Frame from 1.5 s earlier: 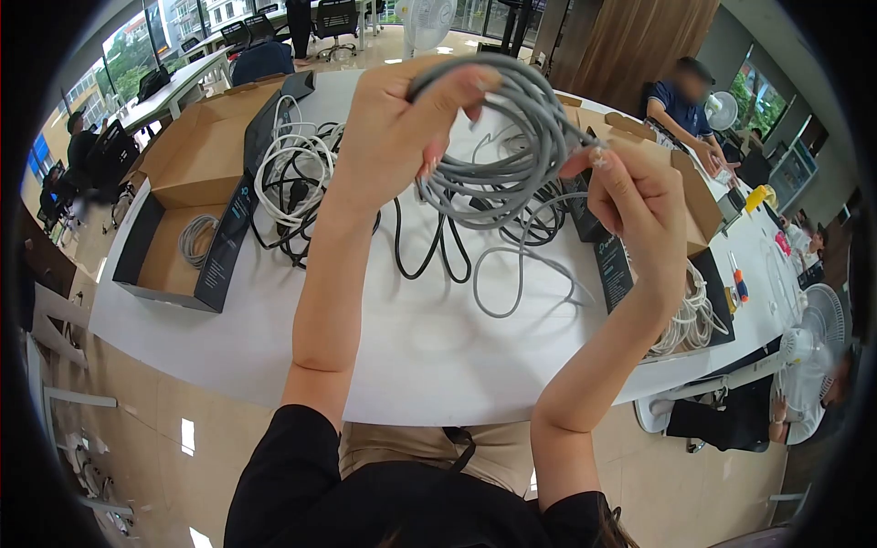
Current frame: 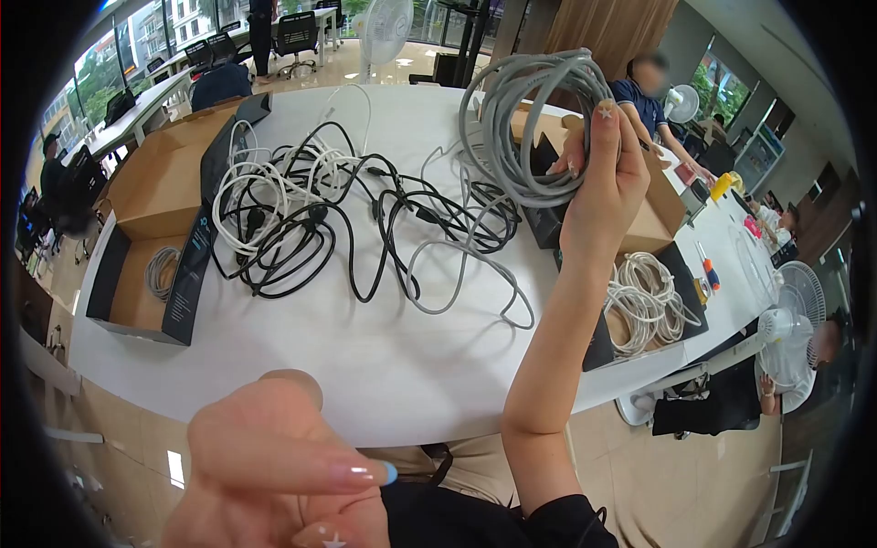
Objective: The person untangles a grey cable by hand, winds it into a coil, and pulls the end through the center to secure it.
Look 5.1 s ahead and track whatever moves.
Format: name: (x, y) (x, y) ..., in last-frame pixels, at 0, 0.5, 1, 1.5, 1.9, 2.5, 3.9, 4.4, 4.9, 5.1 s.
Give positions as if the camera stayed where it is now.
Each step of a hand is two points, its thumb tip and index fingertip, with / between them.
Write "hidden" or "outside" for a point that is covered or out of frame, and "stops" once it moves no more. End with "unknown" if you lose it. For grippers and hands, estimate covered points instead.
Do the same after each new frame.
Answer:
long grey cable: (532, 127) (454, 224) (459, 266) (425, 193) (244, 214) (224, 295) hidden outside outside outside
left hand: (296, 544)/outside (447, 220)/(462, 145) (450, 253)/(480, 200) (374, 137)/(432, 111) (197, 151)/(334, 56) (139, 171)/(176, 140) unknown
right hand: (607, 108)/(578, 103) (436, 213)/(453, 160) (535, 158)/(500, 149) (495, 172)/(491, 146) (503, 132)/(501, 129) (455, 191)/(458, 198) (585, 154)/(570, 136) (461, 191)/(476, 165) outside outside

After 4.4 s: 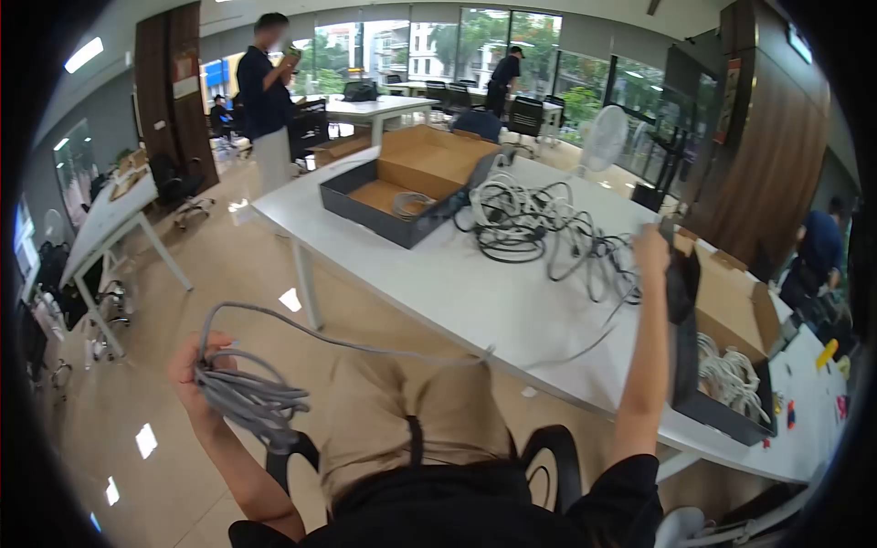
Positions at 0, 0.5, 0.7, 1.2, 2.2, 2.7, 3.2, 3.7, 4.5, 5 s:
long grey cable: (251, 397) (402, 501) (407, 495) (470, 381) (536, 370) (473, 384) (470, 413) (457, 427) (437, 392) (382, 373)
left hand: (219, 359)/(222, 343) (391, 531)/(391, 458) (394, 527)/(405, 451) (471, 364)/(473, 328) (520, 387)/(527, 374) (466, 372)/(483, 350) (451, 413)/(468, 380) (470, 449)/(470, 435) (396, 374)/(421, 378) (303, 382)/(329, 349)
right hand: (636, 239)/(647, 228) (418, 440)/(402, 412) (443, 414)/(437, 409) (608, 379)/(599, 374) (566, 371)/(579, 358) (482, 384)/(507, 361) (529, 410)/(514, 413) (494, 414)/(496, 423) (562, 418)/(536, 415) (517, 360)/(523, 384)

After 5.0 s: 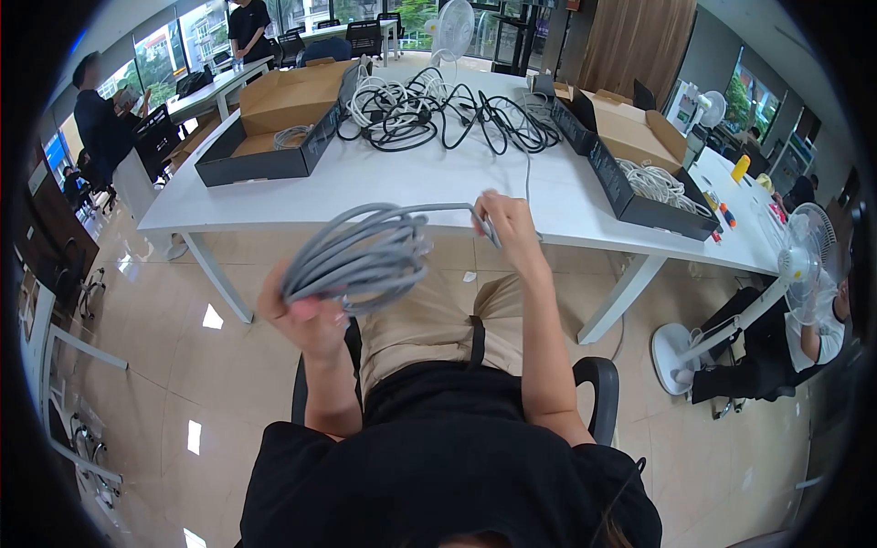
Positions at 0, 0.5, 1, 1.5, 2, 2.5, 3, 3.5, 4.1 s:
long grey cable: (359, 260) (356, 292) (301, 281) (307, 262) (313, 215) (331, 200) (371, 195) (395, 213) (462, 238)
left hand: (290, 298)/(295, 260) (316, 348)/(313, 300) (252, 324)/(270, 296) (250, 302)/(276, 276) (257, 223)/(284, 221) (284, 191)/(307, 196) (333, 175)/(352, 191) (352, 198)/(374, 204) (416, 256)/(448, 249)
right hand: (476, 197)/(489, 222) (520, 141)/(519, 173) (467, 234)/(459, 214) (471, 242)/(466, 215) (499, 237)/(499, 222) (523, 205)/(540, 199) (535, 199)/(549, 198) (508, 224)/(515, 193) (496, 209)/(492, 203)

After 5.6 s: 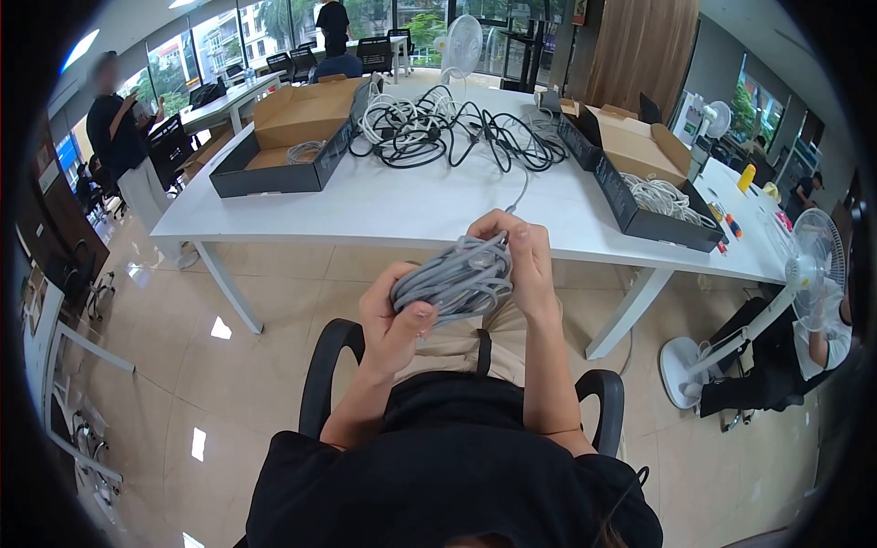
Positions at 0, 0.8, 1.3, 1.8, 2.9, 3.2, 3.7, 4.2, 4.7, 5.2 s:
long grey cable: (454, 281) (456, 297) (435, 343) (420, 320) (463, 233) (508, 238) (538, 238) (591, 259) (586, 235) (551, 185)
left hand: (427, 302)/(428, 279) (447, 343)/(429, 299) (407, 408)/(464, 354) (438, 340)/(442, 327) (433, 213)/(448, 244) (478, 213)/(494, 244) (509, 206)/(519, 245) (577, 209)/(583, 256) (577, 215)/(567, 236) (536, 176)/(541, 193)
right hand: (513, 219)/(474, 245) (518, 222)/(487, 267) (457, 269)/(463, 292) (427, 297)/(435, 289) (510, 253)/(521, 256) (556, 247)/(565, 253) (576, 269)/(579, 273) (625, 279)/(623, 273) (560, 314)/(544, 284) (599, 216)/(598, 202)

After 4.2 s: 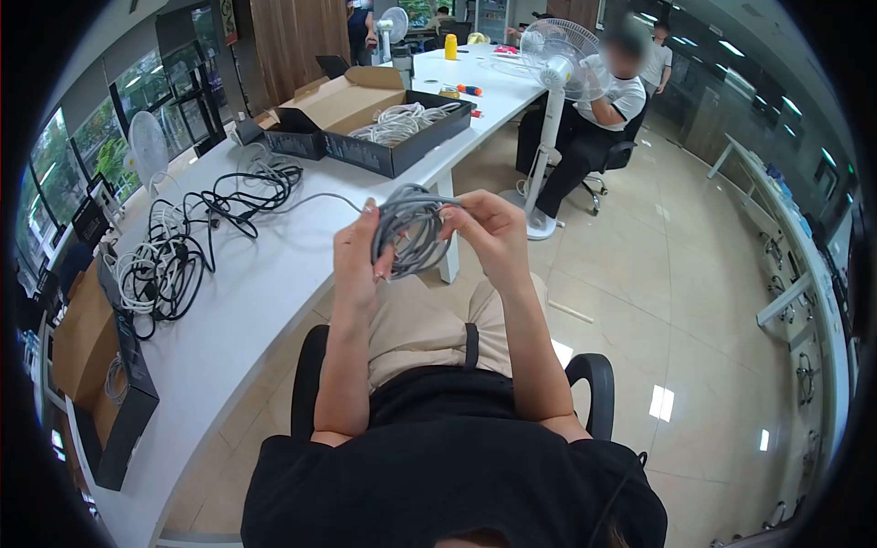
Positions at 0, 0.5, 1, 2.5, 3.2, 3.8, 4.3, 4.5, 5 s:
long grey cable: (411, 230) (397, 218) (330, 208) (353, 182) (418, 129) (433, 130) (416, 139) (422, 137) (404, 145)
left hand: (363, 203)/(402, 233) (379, 212)/(382, 235) (315, 214)/(327, 223) (280, 178)/(314, 191) (341, 148)/(390, 136) (414, 149)/(432, 143) (434, 152)/(414, 148) (414, 149)/(401, 157) (351, 143)/(374, 139)
right hand: (453, 216)/(445, 213) (439, 296)/(401, 289) (389, 191)/(379, 181) (412, 148)/(400, 145) (430, 127)/(446, 101) (446, 97)/(442, 124) (409, 129)/(424, 125) (426, 114)/(432, 125) (409, 112)/(401, 120)

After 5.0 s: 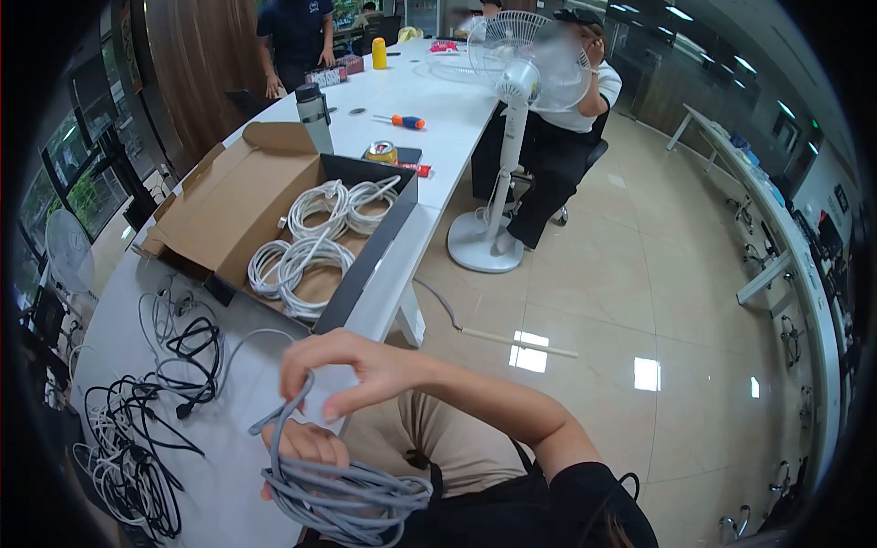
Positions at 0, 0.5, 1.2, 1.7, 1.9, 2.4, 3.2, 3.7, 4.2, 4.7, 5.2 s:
long grey cable: (345, 496) (288, 463) (232, 460) (250, 447) (239, 448) (215, 468) (241, 446) (243, 438) (235, 439) (229, 431) (232, 431)
left hand: (262, 500)/(288, 474) (210, 477)/(235, 451) (191, 482)/(218, 481) (203, 471)/(202, 438) (194, 466)/(210, 448) (180, 483)/(192, 466) (201, 466)/(210, 450) (204, 459)/(205, 440) (198, 457)/(229, 475) (197, 461)/(214, 459) (202, 460)/(215, 454)
right hand: (320, 414)/(311, 400) (297, 368)/(287, 360) (322, 486)/(351, 437) (319, 495)/(351, 447) (357, 495)/(356, 464) (359, 408)/(363, 404) (352, 454)/(365, 445) (347, 468)/(355, 452) (360, 455)/(372, 431) (334, 410)/(340, 385) unknown

